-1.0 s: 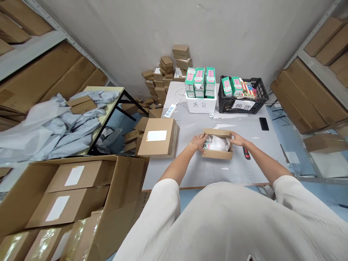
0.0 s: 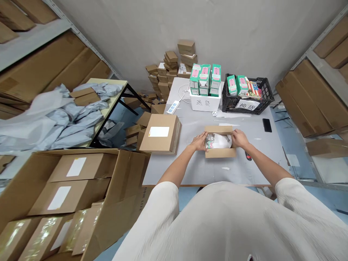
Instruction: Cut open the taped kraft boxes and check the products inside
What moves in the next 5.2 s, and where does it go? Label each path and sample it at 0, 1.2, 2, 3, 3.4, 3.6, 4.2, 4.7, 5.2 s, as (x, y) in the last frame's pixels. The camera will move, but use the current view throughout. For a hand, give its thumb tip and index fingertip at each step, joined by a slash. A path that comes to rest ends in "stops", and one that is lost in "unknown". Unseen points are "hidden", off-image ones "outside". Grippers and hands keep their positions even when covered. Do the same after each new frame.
open kraft cardboard box: (220, 142) (221, 142) (220, 141) (219, 141) (213, 128) (215, 123) (220, 124) stops
green and white product box: (217, 141) (211, 144) (211, 142) (219, 130) (223, 123) (225, 125) (228, 136) (224, 142) (221, 149)
left hand: (208, 152)/(208, 131) (210, 154)/(209, 132) (208, 153)/(208, 132) (210, 150)/(207, 131) (212, 139)/(208, 124) (211, 136)/(207, 120) (218, 151)/(215, 135) (213, 151)/(213, 139) (217, 155)/(219, 141)
right hand: (233, 136)/(229, 135) (212, 150)/(211, 143) (217, 148)/(214, 140) unknown

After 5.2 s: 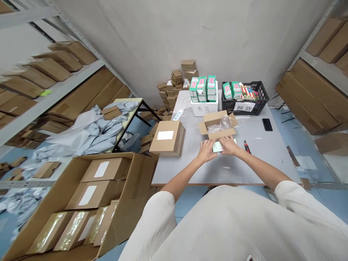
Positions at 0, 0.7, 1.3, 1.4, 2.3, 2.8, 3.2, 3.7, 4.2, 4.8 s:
green and white product box: (217, 146) (224, 149) (225, 152) (225, 152) (225, 148) stops
left hand: (216, 153)/(218, 140) (225, 156)/(221, 140) (222, 158)/(223, 146) (222, 157)/(223, 145) (223, 154)/(223, 141) (225, 154)/(226, 145) (224, 154)/(227, 148) (224, 154)/(223, 146) (223, 154)/(223, 143) (223, 155)/(224, 143)
right hand: (221, 151)/(217, 143) (224, 155)/(222, 143) (227, 157)/(224, 147) (227, 156)/(223, 147) (228, 141)/(230, 136) (225, 147)/(224, 143) (231, 147)/(226, 142) (230, 148)/(226, 147) (224, 151)/(226, 150) (223, 151)/(223, 146)

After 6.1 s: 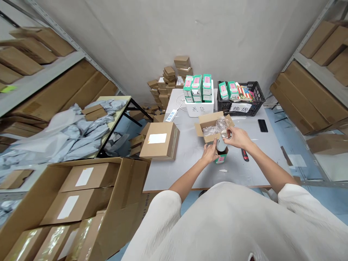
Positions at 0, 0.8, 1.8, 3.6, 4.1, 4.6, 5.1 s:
light blue bottle with shiny lid: (221, 138) (222, 133) (221, 132) (221, 132) (222, 132) (225, 130) (220, 129)
left hand: (219, 156)/(217, 137) (223, 143)/(220, 132) (223, 136)/(221, 132) (225, 138)/(219, 130) (224, 136)/(220, 130) (221, 131)/(222, 130) (223, 139)/(219, 130)
right hand: (225, 139)/(228, 135) (224, 127)/(227, 126) (220, 128)/(221, 124) (219, 128)/(222, 125) (221, 126)/(222, 126) (224, 121)/(226, 125) (219, 135)/(220, 126)

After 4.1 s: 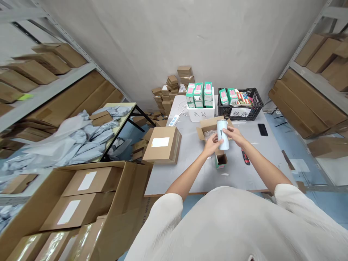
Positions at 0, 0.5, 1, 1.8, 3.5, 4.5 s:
green and white product box: (221, 159) (221, 159) (221, 159) (221, 159) hidden (212, 154)
light blue bottle with shiny lid: (223, 135) (225, 134) (221, 132) (220, 134) (223, 144) (215, 152)
right hand: (222, 129)/(222, 129) (224, 124)/(226, 129) (219, 138)/(220, 129) (219, 138)/(219, 124) (224, 142)/(227, 134) (216, 157)/(214, 148)

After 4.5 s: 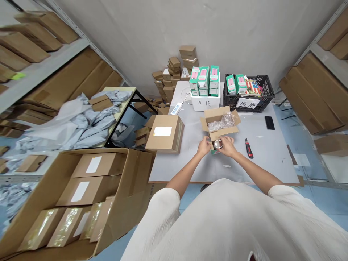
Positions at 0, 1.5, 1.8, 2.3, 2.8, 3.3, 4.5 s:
green and white product box: (215, 146) (216, 146) (217, 146) (216, 146) (216, 146) (217, 146) (228, 138)
left hand: (209, 145)/(209, 139) (212, 145)/(210, 131) (212, 146)/(211, 131) (215, 149)/(214, 137) (215, 149)/(214, 138) (214, 149)/(214, 138) (227, 143)/(220, 129)
right hand: (218, 149)/(217, 140) (220, 145)/(222, 133) (221, 145)/(219, 134) (221, 148)/(218, 143) (220, 148)/(218, 145) (221, 150)/(218, 145) (232, 127)/(238, 125)

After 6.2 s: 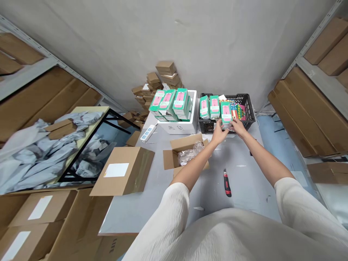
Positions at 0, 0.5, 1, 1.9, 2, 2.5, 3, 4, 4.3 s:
open kraft cardboard box: (188, 154) (188, 154) (188, 154) (189, 157) (188, 159) (180, 168) (168, 180) (21, 187) (2, 189)
left hand: (229, 130)/(223, 119) (223, 132)/(220, 124) (215, 139)/(216, 141) (177, 164)/(176, 155) (178, 165)/(178, 155) (173, 171)/(173, 159) (158, 182)/(158, 168) (44, 198)/(31, 183) (26, 200)/(14, 187)
right hand: (228, 122)/(229, 120) (228, 119)/(229, 112) (229, 125)/(231, 119) (211, 152)/(210, 152) (210, 152)/(210, 154) (206, 161)/(207, 166) (202, 164)/(201, 166) (101, 157)/(111, 153) unknown

